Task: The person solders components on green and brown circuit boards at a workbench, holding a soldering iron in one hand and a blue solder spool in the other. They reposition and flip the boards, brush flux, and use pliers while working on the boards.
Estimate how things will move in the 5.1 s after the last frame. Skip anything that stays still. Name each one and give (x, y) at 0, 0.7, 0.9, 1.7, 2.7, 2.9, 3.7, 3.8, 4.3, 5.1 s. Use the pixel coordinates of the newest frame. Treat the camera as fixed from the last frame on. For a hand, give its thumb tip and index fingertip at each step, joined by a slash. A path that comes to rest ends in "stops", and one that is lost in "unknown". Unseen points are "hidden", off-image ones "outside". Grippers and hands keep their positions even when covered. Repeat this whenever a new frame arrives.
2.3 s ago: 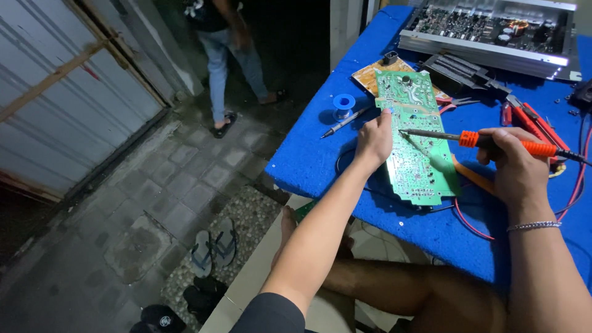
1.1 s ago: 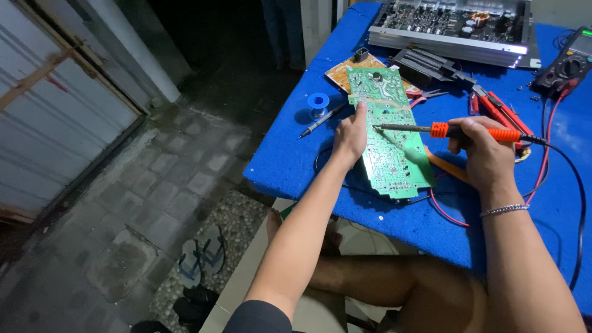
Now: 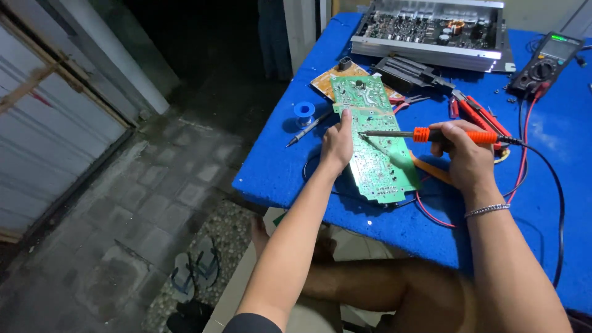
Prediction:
orange soldering iron: (435, 135) (439, 136) (440, 136) (438, 137) (440, 135) (439, 135) (439, 134) (440, 133) (440, 135) (448, 133)
right hand: (448, 126)/(436, 129) (455, 127)/(440, 130) (456, 127)/(441, 129) (452, 127)/(440, 131) (453, 127)/(440, 130) (453, 127)/(441, 129) (452, 125)/(440, 128) (456, 123)/(442, 126) (455, 125)/(441, 128) (465, 124)/(449, 126)

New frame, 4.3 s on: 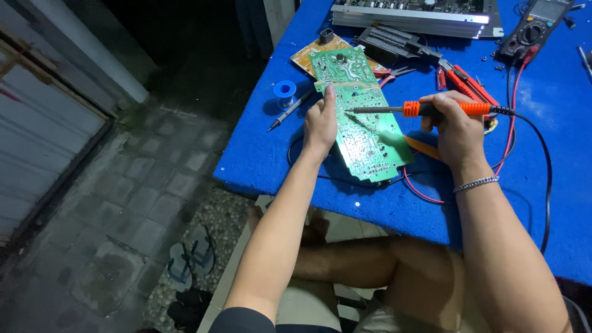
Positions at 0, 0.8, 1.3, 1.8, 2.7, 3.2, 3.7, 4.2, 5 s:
large green and brown circuit board: (359, 115) (359, 116) (359, 113) (415, 83) (424, 82) (431, 85) (432, 88) (429, 86) (396, 84)
orange soldering iron: (425, 109) (433, 107) (442, 94) (507, 63) (517, 68) (539, 76) (542, 79) (538, 79) (488, 87)
orange-handled brush: (419, 146) (419, 146) (419, 146) (419, 146) (408, 147) (393, 145) (385, 141) stops
grey multimeter probe: (290, 111) (290, 111) (290, 111) (290, 111) (290, 111) (290, 111) (290, 111) (315, 113) (298, 118)
left hand: (330, 87)/(339, 114) (328, 91)/(337, 104) (324, 100)/(339, 115) (355, 115)/(352, 98) (388, 144)/(392, 129) (373, 143)/(379, 139) (316, 131)/(318, 111) (298, 126)/(299, 116) (396, 146)/(393, 130)
right hand: (439, 98)/(425, 102) (450, 95)/(433, 99) (414, 114)/(420, 83) (453, 100)/(480, 59) (478, 97)/(518, 55) (480, 100)/(525, 54) (476, 100)/(517, 52) (474, 102)/(514, 52) (416, 124)/(450, 69)

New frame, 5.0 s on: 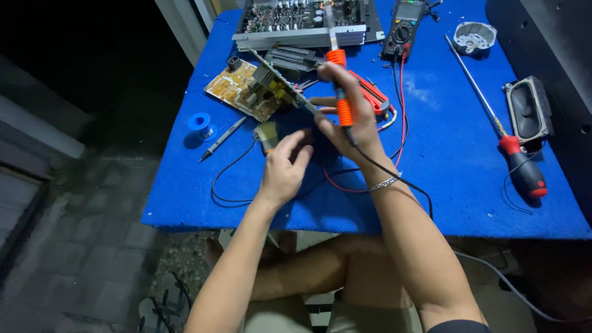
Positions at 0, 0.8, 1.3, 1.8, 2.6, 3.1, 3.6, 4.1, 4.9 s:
large green and brown circuit board: (287, 88) (291, 113) (281, 110) (279, 112) (261, 116) (331, 104) (348, 87) (352, 84) (352, 85)
orange soldering iron: (339, 81) (488, 60) (475, 71) stops
red needle-nose pliers: (259, 92) (259, 92) (259, 92) (259, 92) (259, 92) (259, 92) (259, 92) (259, 83) (212, 60)
red utility knife: (370, 91) (370, 91) (370, 91) (351, 68) (348, 71) hidden hidden hidden hidden
left hand: (308, 145)/(305, 130) (306, 142)/(303, 146) (295, 139)/(294, 147) (284, 145)/(281, 136) (273, 138)/(258, 121) (338, 129)/(323, 115) (289, 108)/(276, 90) (291, 99)/(279, 88) (281, 88)/(286, 92)
right hand: (317, 121)/(328, 66) (501, 44)/(481, 45) (454, 43)/(433, 45) (360, 78)/(363, 55) (358, 72)/(366, 58) (334, 80)/(328, 78) (366, 59)/(355, 51) (376, 55)/(362, 45) (373, 56)/(362, 47)

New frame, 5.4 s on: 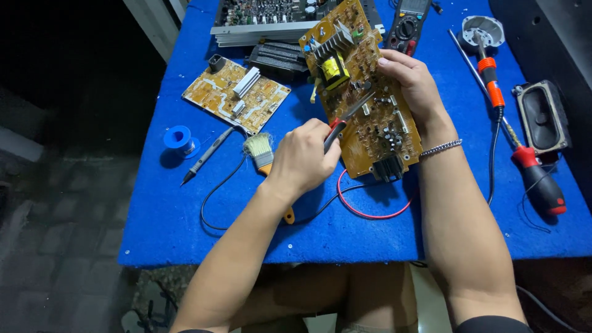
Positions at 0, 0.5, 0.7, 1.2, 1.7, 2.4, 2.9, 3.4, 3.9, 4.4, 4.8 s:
large green and brown circuit board: (363, 93) (361, 95) (362, 96) (361, 96) (361, 97) (354, 111) (352, 115) (348, 120) (335, 118) (334, 120) (332, 114)
red needle-nose pliers: (342, 120) (337, 119) (333, 120) (328, 119) (331, 120) (320, 113) (314, 117) (556, 103) outside (519, 158) hidden
left hand: (336, 140)/(329, 140) (338, 142)/(333, 138) (337, 142)/(330, 140) (335, 142)/(328, 137) (336, 142)/(329, 139) (326, 131)/(317, 133) (323, 130)/(308, 136) (327, 140)/(313, 137) (324, 141)/(301, 146) (300, 153)/(288, 147) (281, 167)/(271, 162)
right hand: (383, 62)/(371, 53) (378, 67)/(368, 59) (378, 66)/(368, 58) (377, 67)/(368, 58) (376, 67)/(365, 60) (367, 73)/(351, 70) (364, 71)/(347, 73) (359, 77)/(344, 77) (353, 76)/(337, 78) (342, 94)/(327, 86) (350, 97)/(334, 83)

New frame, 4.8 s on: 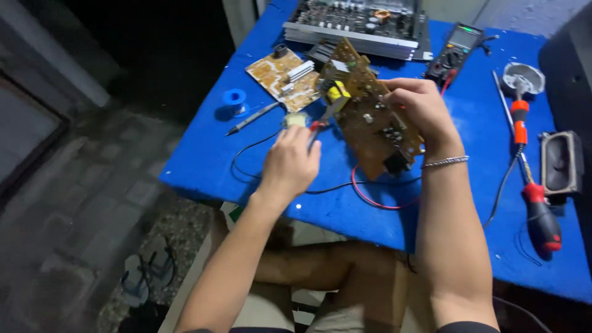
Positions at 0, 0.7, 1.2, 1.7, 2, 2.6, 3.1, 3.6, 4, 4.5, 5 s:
large green and brown circuit board: (370, 111) (364, 114) (362, 114) (360, 115) (354, 113) (342, 130) (328, 135) (328, 135) (318, 122) (371, 101) (377, 97)
grey multimeter probe: (253, 117) (253, 117) (253, 117) (253, 117) (253, 117) (253, 117) (253, 117) (253, 117) (253, 117) (253, 117) (249, 99)
red needle-nose pliers: (319, 124) (325, 125) (324, 127) (324, 130) (323, 133) (312, 153) (296, 171) (269, 171) (244, 149) (250, 150) (257, 151)
left hand: (317, 142)/(310, 137) (330, 145)/(320, 141) (331, 145)/(320, 141) (337, 143)/(321, 141) (332, 137)/(316, 140) (315, 153)/(303, 160) (302, 168)/(291, 175) (277, 174)/(261, 165) (258, 159)/(235, 139) (269, 121)/(263, 115) (248, 96)/(244, 95)
right hand: (389, 98)/(377, 84) (372, 104)/(361, 88) (368, 106)/(359, 89) (368, 108)/(359, 90) (360, 112)/(352, 94) (356, 107)/(347, 98) (515, 82)/(481, 81) (449, 48)/(439, 58) (316, 143)/(313, 108) (373, 93)/(367, 79) (378, 85)/(373, 73)

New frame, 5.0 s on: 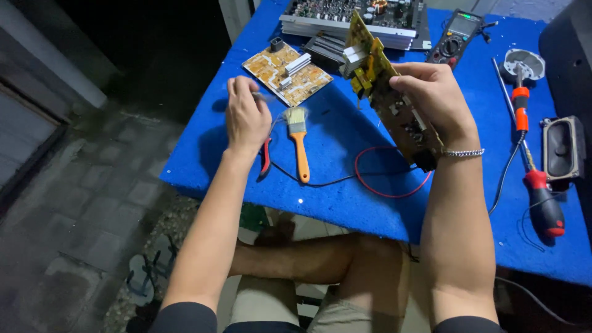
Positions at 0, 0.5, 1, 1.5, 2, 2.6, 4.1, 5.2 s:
large green and brown circuit board: (393, 94) (384, 106) (379, 109) (378, 109) (347, 118) (344, 126) (338, 128) (357, 85)
grey multimeter probe: (257, 96) (327, 138) (352, 146) (356, 149) (329, 165) (319, 172) (258, 142) (259, 125)
left hand: (257, 93)/(252, 92) (347, 121)/(340, 96) (369, 135)/(367, 116) (371, 136)/(368, 116) (339, 148)/(335, 134) (331, 160)/(324, 148) (255, 141)/(257, 116) (335, 111)/(341, 82)
right hand: (393, 82)/(387, 69) (386, 94)/(376, 85) (380, 98)/(372, 89) (379, 101)/(370, 91) (350, 118)/(342, 108) (349, 111)/(347, 96) (544, 118)/(506, 104) (540, 118)/(515, 106)

